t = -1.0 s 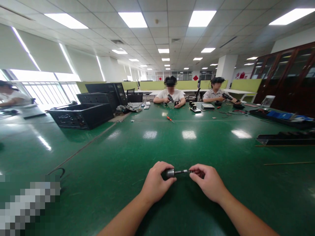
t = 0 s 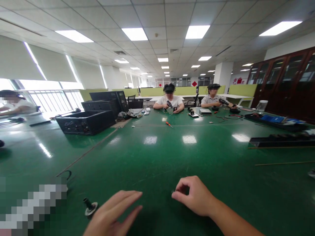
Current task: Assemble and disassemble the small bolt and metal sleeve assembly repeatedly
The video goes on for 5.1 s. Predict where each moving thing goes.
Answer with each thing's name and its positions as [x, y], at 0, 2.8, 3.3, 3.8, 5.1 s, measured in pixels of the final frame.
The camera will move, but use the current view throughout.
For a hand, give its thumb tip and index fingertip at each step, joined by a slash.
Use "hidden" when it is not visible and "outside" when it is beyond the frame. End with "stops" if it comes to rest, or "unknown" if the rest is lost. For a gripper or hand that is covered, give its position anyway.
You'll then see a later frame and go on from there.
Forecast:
bolt with metal sleeve: [91, 208] hidden [176, 185] [175, 181] [174, 181]
small metal coil spring: [173, 193] hidden hidden [183, 182] [181, 181]
right hand: [173, 194]/[178, 196] [176, 197]/[175, 196] [191, 162]/[186, 166] [182, 188]/[179, 183] [182, 185]/[180, 184]

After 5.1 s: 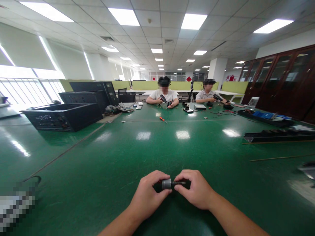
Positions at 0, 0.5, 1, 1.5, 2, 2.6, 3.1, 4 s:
bolt with metal sleeve: [168, 184] [168, 184] [168, 184] [167, 182] [167, 182] [166, 181] [165, 179] [163, 178]
left hand: [169, 189]/[170, 181] [169, 189]/[170, 180] [168, 189]/[170, 180] [167, 188]/[169, 179] [166, 187]/[168, 178] [165, 186]/[168, 177] [164, 184]/[167, 176] [162, 182]/[165, 175]

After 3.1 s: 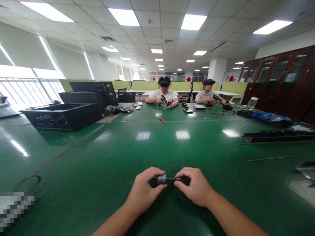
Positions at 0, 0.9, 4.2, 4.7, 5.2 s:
bolt with metal sleeve: [163, 179] [162, 178] [50, 227] [94, 200] [119, 186]
right hand: [177, 183]/[176, 183] [177, 182]/[176, 181] [171, 197]/[168, 192] [171, 200]/[168, 193] [174, 198]/[168, 182]

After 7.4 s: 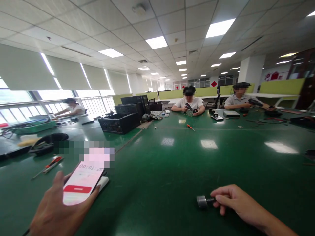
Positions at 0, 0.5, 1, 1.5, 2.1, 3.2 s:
bolt with metal sleeve: [204, 202] [203, 199] [203, 195] [202, 192] [200, 189] [198, 185]
smartphone: [86, 177] [98, 178] [113, 178] stops

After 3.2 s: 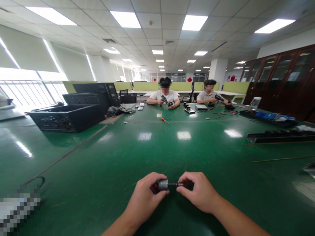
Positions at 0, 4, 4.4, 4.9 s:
bolt with metal sleeve: [165, 185] hidden [172, 185] [172, 186]
right hand: [178, 189]/[179, 188] [185, 193]/[179, 181] [195, 188]/[181, 173] [181, 194]/[176, 186]

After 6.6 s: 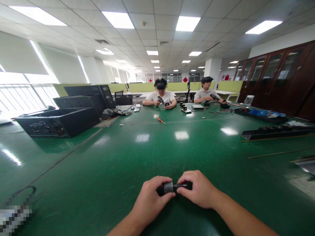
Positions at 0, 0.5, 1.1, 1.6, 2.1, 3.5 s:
bolt with metal sleeve: [170, 187] [170, 187] [169, 186] [168, 186] [167, 184] [166, 182]
small metal coil spring: [181, 186] [180, 185] [181, 184] [182, 183] [183, 182] [186, 179]
left hand: [172, 194]/[173, 183] [171, 194]/[172, 183] [171, 193]/[171, 182] [170, 192]/[171, 181] [169, 191]/[170, 180] [168, 189]/[168, 179]
right hand: [178, 191]/[178, 190] [179, 190]/[179, 189] [180, 188]/[180, 187] [182, 187]/[181, 187] [182, 186]/[181, 185] [184, 183]/[183, 183]

